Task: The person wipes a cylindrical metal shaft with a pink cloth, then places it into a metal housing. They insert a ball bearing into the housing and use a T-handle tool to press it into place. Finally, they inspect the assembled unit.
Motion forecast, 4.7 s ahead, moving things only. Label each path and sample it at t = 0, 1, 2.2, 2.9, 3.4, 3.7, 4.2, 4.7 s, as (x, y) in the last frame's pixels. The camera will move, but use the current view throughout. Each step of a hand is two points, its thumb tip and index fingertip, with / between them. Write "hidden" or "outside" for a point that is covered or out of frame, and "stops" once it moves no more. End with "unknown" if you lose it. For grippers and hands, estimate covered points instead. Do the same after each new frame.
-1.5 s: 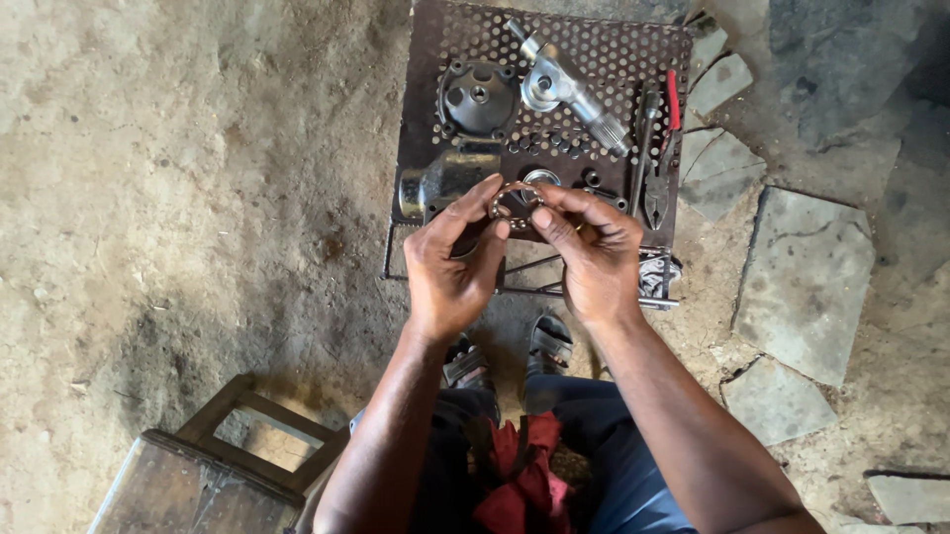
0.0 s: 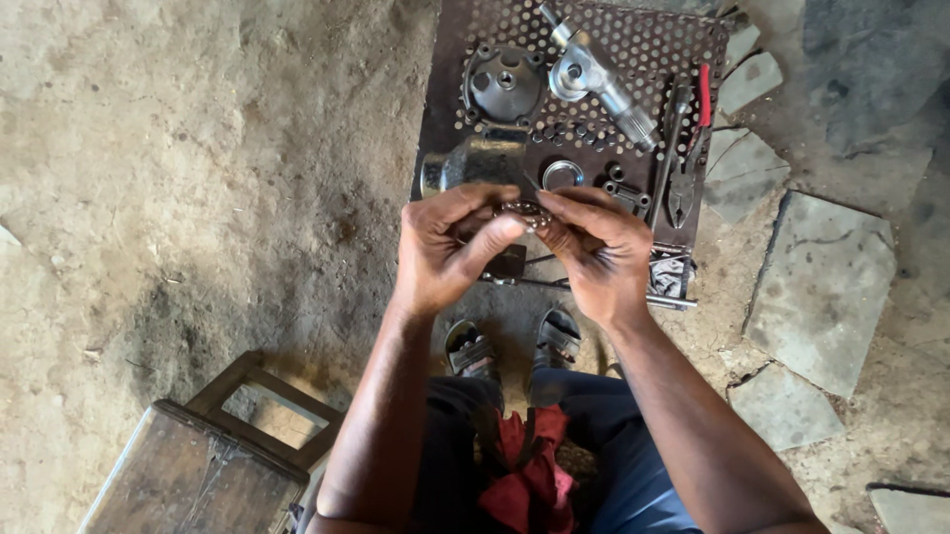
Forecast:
caged ball bearing ring: (521, 215) (472, 222) stops
left hand: (512, 222)/(509, 187) (449, 213)/(446, 195) (467, 231)/(472, 205) (446, 240)/(463, 234) (483, 220)/(482, 211) (482, 221)/(474, 208) (486, 241)/(477, 207) (454, 219)/(470, 199)
right hand: (539, 225)/(546, 200) (554, 213)/(542, 196) (630, 180)/(626, 163) (600, 189)/(598, 175) (594, 192)/(591, 176) (591, 195)/(590, 179) (590, 195)/(590, 180) (580, 216)/(570, 195)

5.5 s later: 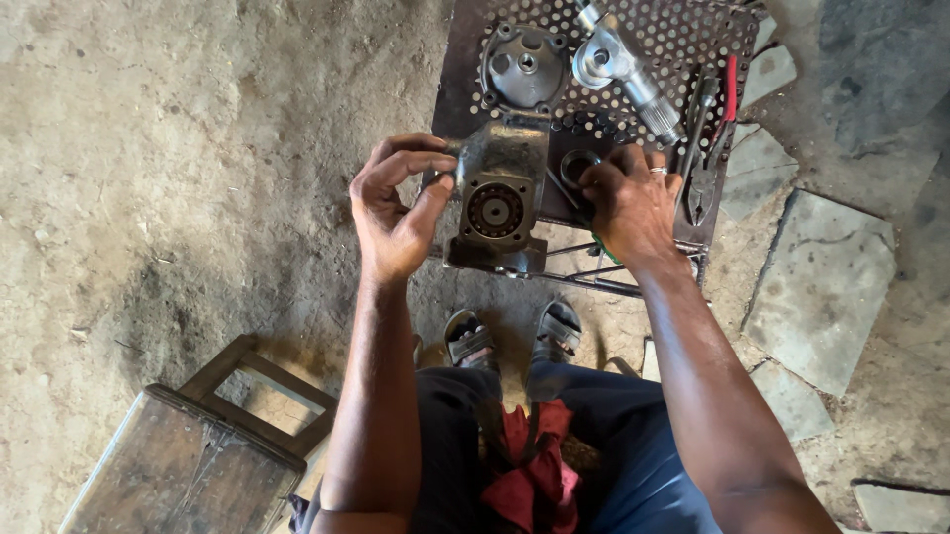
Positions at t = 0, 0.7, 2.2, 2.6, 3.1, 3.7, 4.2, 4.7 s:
steel bearing race ring: (580, 169) (532, 189) (498, 207) (503, 208) (501, 208) (499, 211) (490, 209) (490, 209)
T-handle socket wrench: (680, 185) (680, 185) (680, 185) (680, 185) (680, 185) (680, 185) (680, 185) (675, 225)
left hand: (442, 186)/(448, 164) (483, 220)/(493, 169) (494, 206)/(488, 172) (490, 201)/(491, 174) (487, 213)/(496, 173) (486, 211)/(499, 176) (507, 232)/(506, 189) (444, 203)/(453, 182)
right hand: (590, 194)/(586, 185) (555, 180)/(551, 169) (536, 208)/(530, 195) (562, 189)/(561, 181) (518, 210)/(514, 186) (516, 211)/(514, 189) (666, 165)/(668, 153) (652, 232)/(678, 235)

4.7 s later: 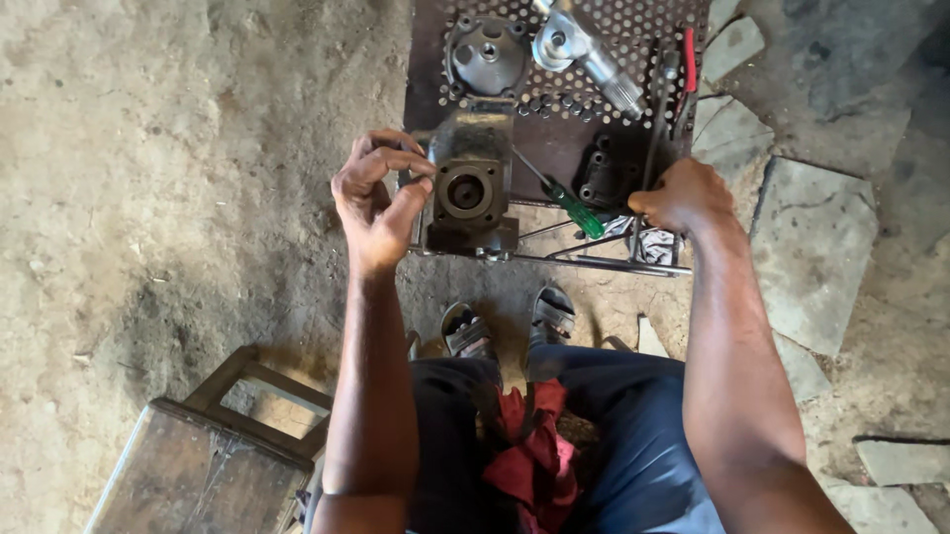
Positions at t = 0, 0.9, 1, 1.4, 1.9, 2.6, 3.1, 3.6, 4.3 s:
T-handle socket wrench: (644, 190) (641, 166) (605, 164) (586, 168) (608, 162) (604, 173) (578, 187) (603, 176) (617, 183)
left hand: (420, 192)/(426, 170) (456, 204)/(454, 163) (467, 214)/(458, 158) (473, 223)/(461, 161) (471, 218)/(462, 162) (473, 221)/(464, 165) (467, 218)/(457, 155) (457, 189)/(458, 156) (458, 191)/(457, 155)
right hand: (636, 204)/(662, 205) (670, 136)/(655, 90) (613, 160)/(619, 96) (589, 172)/(576, 132) (620, 158)/(602, 132) (601, 154)/(578, 132) (579, 182)/(563, 163) (601, 165)/(592, 143) (615, 150)/(595, 130)

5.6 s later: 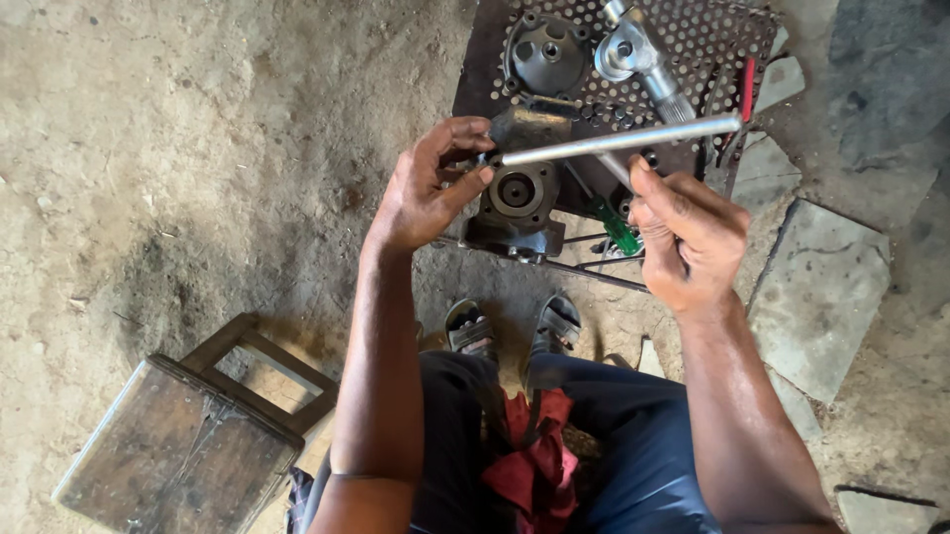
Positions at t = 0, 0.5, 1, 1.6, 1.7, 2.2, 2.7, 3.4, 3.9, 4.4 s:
T-handle socket wrench: (661, 205) (652, 197) (685, 201) (641, 212) (653, 201) (656, 198) (687, 199) (671, 199) (731, 161) (736, 163)
left hand: (491, 173)/(483, 124) (493, 182)/(484, 125) (494, 180)/(483, 124) (494, 181)/(483, 124) (493, 183)/(484, 127) (486, 158)/(482, 124) (495, 177)/(484, 124) (494, 178)/(485, 124) (525, 175)/(492, 119) (513, 207)/(510, 138)
right hand: (636, 200)/(630, 180) (631, 191)/(623, 161) (670, 184)/(662, 159) (612, 193)/(601, 165) (628, 184)/(620, 159) (633, 187)/(625, 165) (659, 185)/(656, 156) (655, 182)/(653, 159) (735, 145)/(750, 101) (744, 169)/(757, 124)

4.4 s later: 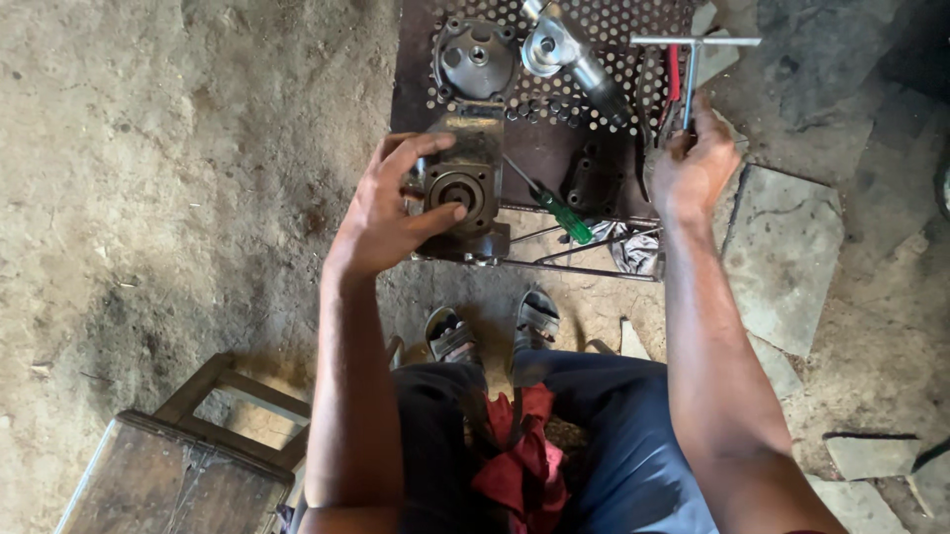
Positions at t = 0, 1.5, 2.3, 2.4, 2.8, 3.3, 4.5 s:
T-handle socket wrench: (686, 133) (635, 151) stops
left hand: (463, 210)/(449, 142) (452, 220)/(461, 178) (451, 218)/(464, 175) (454, 218)/(466, 175) (450, 222)/(462, 179) stops
right hand: (693, 140)/(699, 93) (502, 340)/(506, 345) (476, 219)/(461, 201) (475, 216)/(459, 196) (482, 225)/(465, 201) (487, 213)/(465, 192) (473, 230)/(461, 211)

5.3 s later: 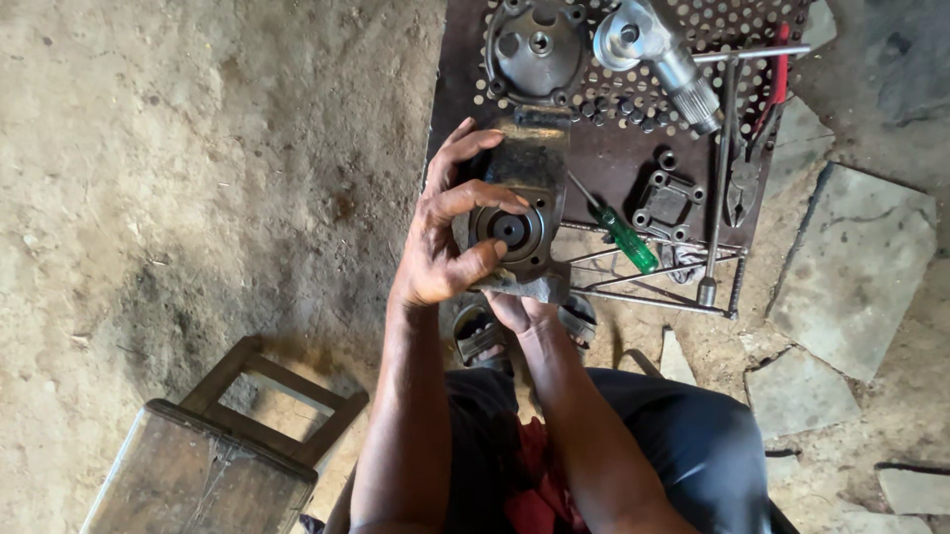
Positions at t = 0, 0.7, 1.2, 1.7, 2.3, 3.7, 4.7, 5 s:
right hand: (534, 241)/(508, 213) (523, 241)/(503, 219) (521, 245)/(502, 223) (521, 241)/(503, 223) (521, 241)/(502, 219) (524, 248)/(511, 221) (521, 238)/(503, 219) (525, 253)/(506, 235)

